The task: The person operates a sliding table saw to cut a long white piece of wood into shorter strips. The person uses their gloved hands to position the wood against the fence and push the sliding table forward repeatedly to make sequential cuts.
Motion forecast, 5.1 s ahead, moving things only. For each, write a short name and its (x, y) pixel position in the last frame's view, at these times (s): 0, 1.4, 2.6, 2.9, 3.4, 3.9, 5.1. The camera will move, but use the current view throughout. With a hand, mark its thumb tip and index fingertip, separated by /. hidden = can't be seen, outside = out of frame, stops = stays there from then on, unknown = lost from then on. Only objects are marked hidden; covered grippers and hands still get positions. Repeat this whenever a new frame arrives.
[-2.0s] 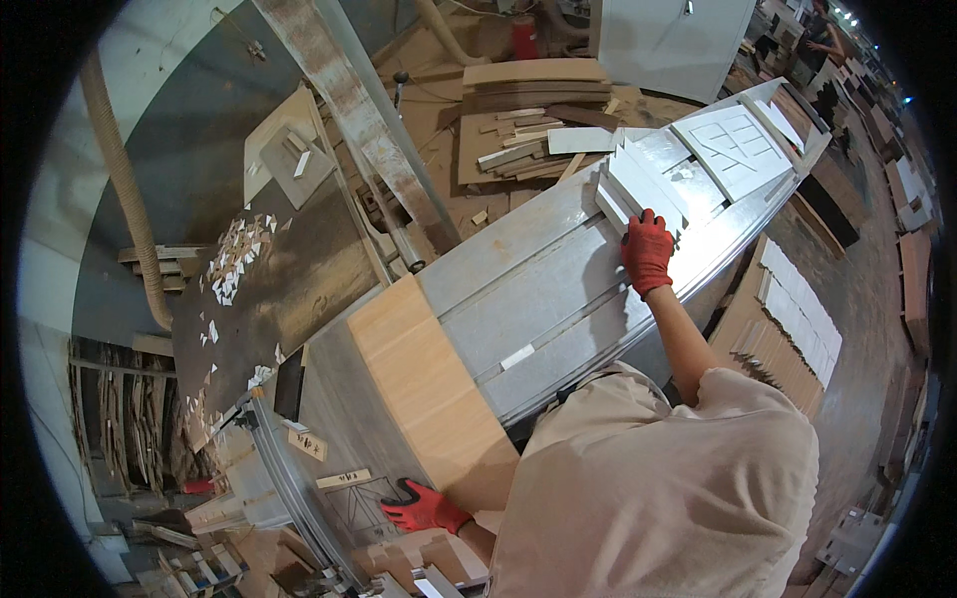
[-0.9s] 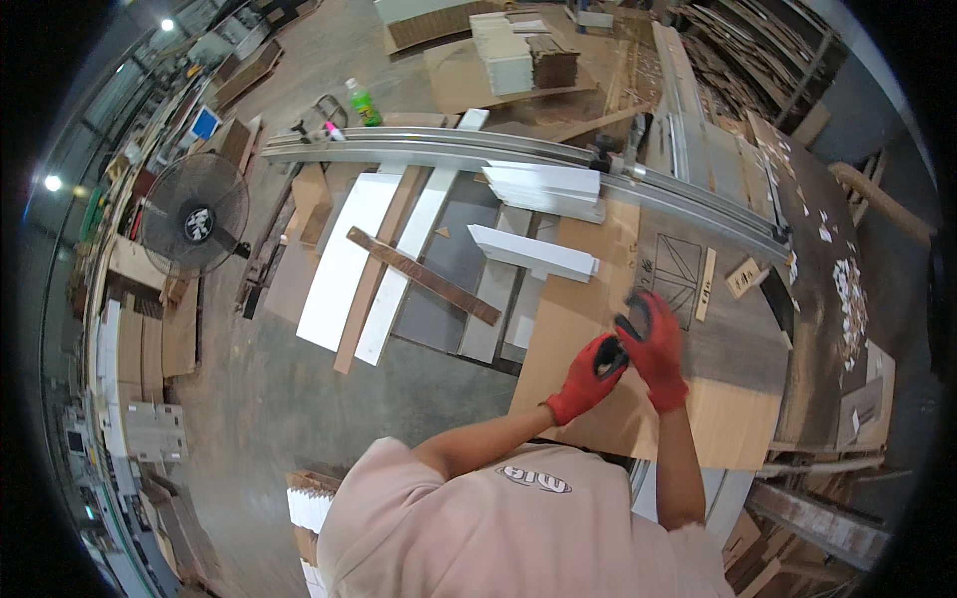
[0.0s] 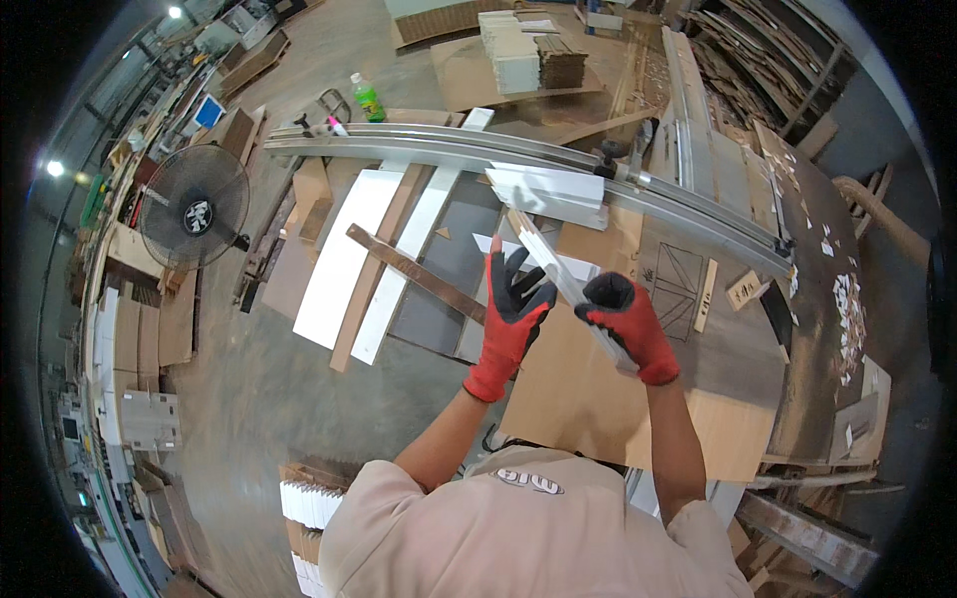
bundle of white mitred strips: (570, 287) (607, 367) (669, 373) (661, 369) (732, 361) (766, 350) (771, 335)
bundle of white mitred strips: (516, 253) (516, 253) (518, 254) (511, 247) (542, 260) stops
left hand: (549, 292)/(499, 242) (614, 335)/(602, 295) (464, 233)/(465, 229) (463, 228)/(455, 225) (551, 265)/(532, 245) (749, 354)/(762, 340) (756, 328)/(766, 313)
right hand: (583, 314)/(590, 299) (612, 395)/(619, 375) (661, 388)/(672, 379) (650, 393)/(662, 384) (714, 384)/(735, 371) (755, 364)/(771, 347) (762, 341)/(765, 333)

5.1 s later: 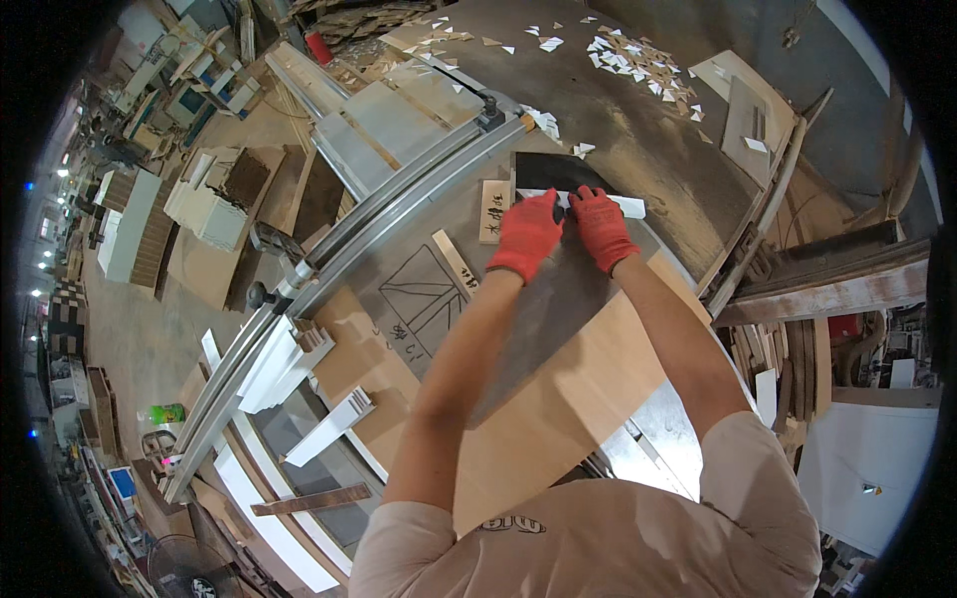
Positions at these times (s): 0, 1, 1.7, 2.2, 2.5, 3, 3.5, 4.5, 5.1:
bundle of white mitred strips: (577, 202) (580, 201) (579, 195) (577, 194) (572, 192) (568, 189) (573, 190) (587, 195) (596, 229)
sliding saw table with fence and jig: (493, 336) (502, 332) (488, 341) (486, 336) (483, 336) (482, 332) (482, 332) (497, 336) (513, 346)
left hand: (556, 215)/(550, 190) (382, 179)/(365, 195) (381, 181)/(363, 192) (382, 180)/(363, 192) (377, 180)/(359, 193) (379, 179)/(360, 190) (382, 180)/(358, 184) (500, 347)/(456, 314) (525, 412)/(494, 374)
right hand: (578, 211)/(573, 200) (572, 212)/(571, 204) (574, 207)/(573, 200) (571, 206)/(570, 200) (569, 205)/(568, 199) (569, 203)/(567, 197) (570, 204)/(570, 198) (637, 224)/(662, 191) (608, 260)/(627, 215)

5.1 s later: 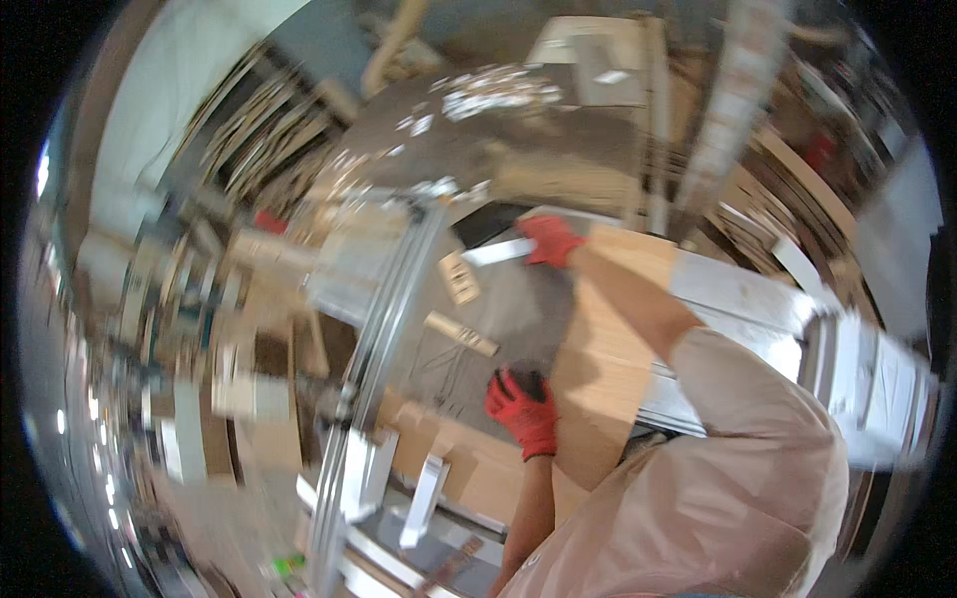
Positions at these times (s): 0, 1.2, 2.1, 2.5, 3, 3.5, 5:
bundle of white mitred strips: (511, 250) (809, 335) (790, 328) (790, 328) (790, 328) (790, 328) hidden
long brown wooden stick: (446, 568) (446, 568) (446, 568) (447, 492) (452, 386) (458, 291) (476, 234)
left hand: (544, 380)/(505, 369) (528, 376)/(502, 373) (500, 386)/(474, 377) (553, 400)/(546, 382) (552, 398)/(553, 382) (589, 395)/(599, 380) (553, 302)/(540, 278)
right hand: (528, 260)/(518, 226) (789, 354)/(797, 350) (653, 328)/(652, 314) (588, 366)/(585, 352) (588, 386)/(585, 371) (569, 331)/(555, 299) (526, 207)/(515, 196)

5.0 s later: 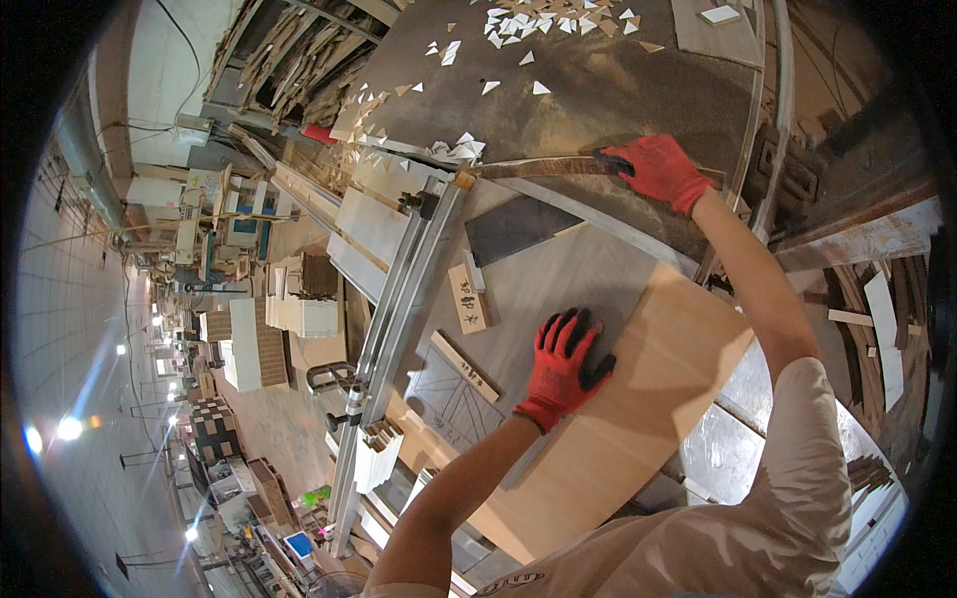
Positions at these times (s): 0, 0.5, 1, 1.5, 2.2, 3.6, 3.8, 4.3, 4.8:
long brown wooden stick: (561, 166) (579, 146) (534, 141) (511, 145) (520, 26) (595, 389) (452, 475) (434, 535) (430, 544)
left hand: (606, 361)/(599, 325) (607, 363)/(599, 324) (611, 362)/(602, 325) (612, 364)/(602, 323) (616, 366)/(606, 324) (600, 416)/(595, 371) (507, 492)/(484, 479) (438, 529)/(429, 544) (432, 538)/(415, 536)
right hand: (621, 176)/(607, 152) (646, 162)/(634, 134) (580, 151)/(571, 129) (538, 150)/(527, 130) (540, 43)/(539, 36) (651, 465)/(666, 421) (572, 519)/(545, 497) (438, 500)/(414, 493) (413, 495)/(402, 485)

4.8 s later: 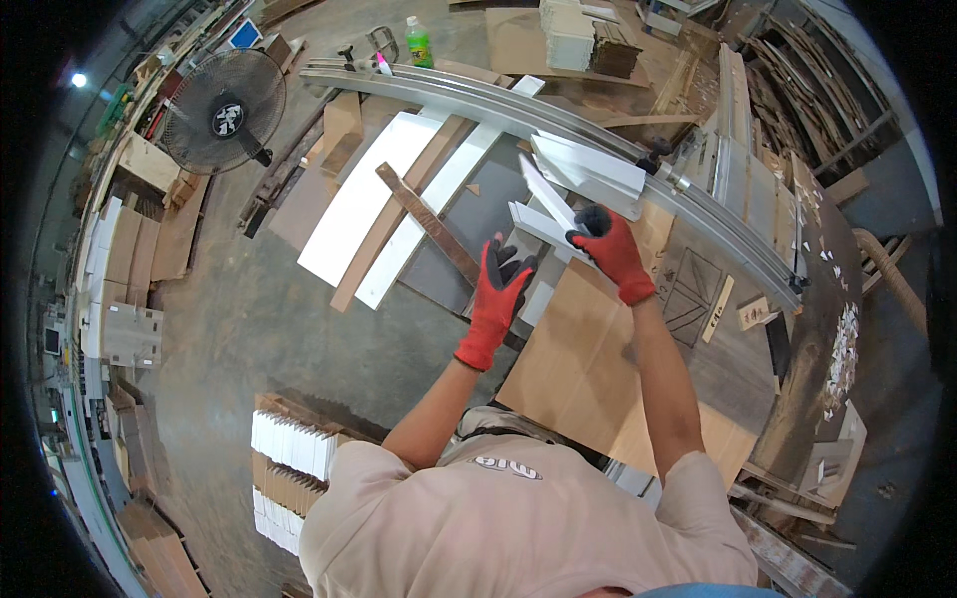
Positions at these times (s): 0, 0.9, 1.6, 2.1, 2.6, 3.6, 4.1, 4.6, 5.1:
bundle of white mitred strips: (559, 209) (627, 329) (717, 369) (760, 365) (763, 371) (762, 367) stops
sliding saw table with fence and jig: (680, 351) (680, 351) (680, 351) (680, 351) (680, 351) (680, 351) (643, 350) (649, 347) (647, 340)
left hand: (530, 273)/(499, 234) (639, 298)/(636, 260) (696, 374)/(715, 339) (745, 363)/(758, 355) (751, 362)/(760, 353) (753, 361)/(761, 334) (737, 209)/(730, 188) (736, 211)/(718, 197) (737, 204)/(711, 188)
right hand: (577, 240)/(581, 221) (635, 366)/(639, 350) (703, 405)/(718, 398) (752, 395)/(772, 386) (771, 402)/(780, 411) (755, 365)/(761, 361) stops

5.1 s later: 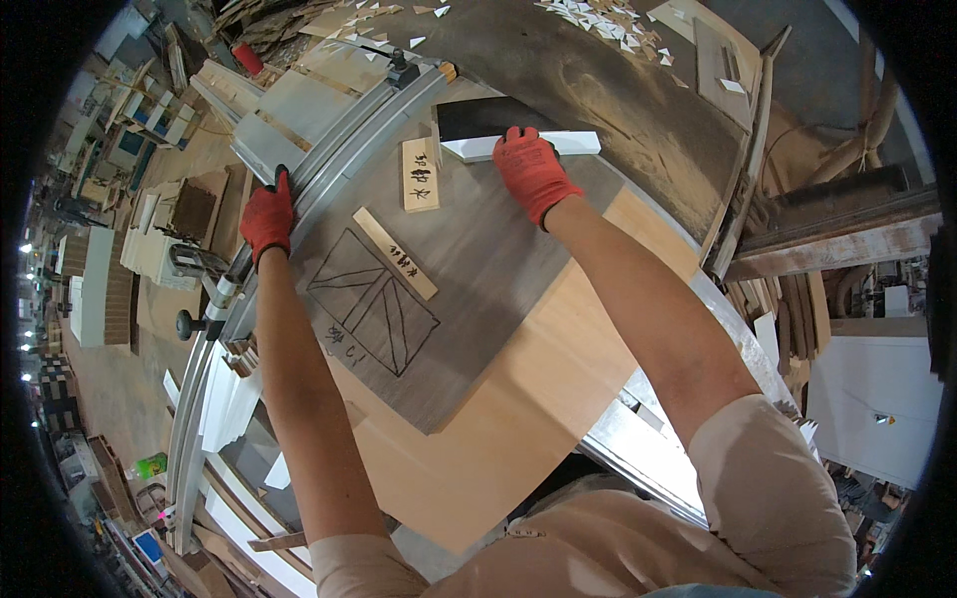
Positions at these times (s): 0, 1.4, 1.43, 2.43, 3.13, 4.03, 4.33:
sliding saw table with fence and jig: (452, 314) (441, 317) (441, 317) (445, 307) (452, 298) (460, 328) (463, 330)
right hand: (514, 159)/(512, 144) (512, 159)/(511, 148) (512, 159)/(510, 148) (514, 156)/(512, 145) (510, 152)/(511, 148) (548, 169)/(581, 122) (538, 179)/(543, 124)

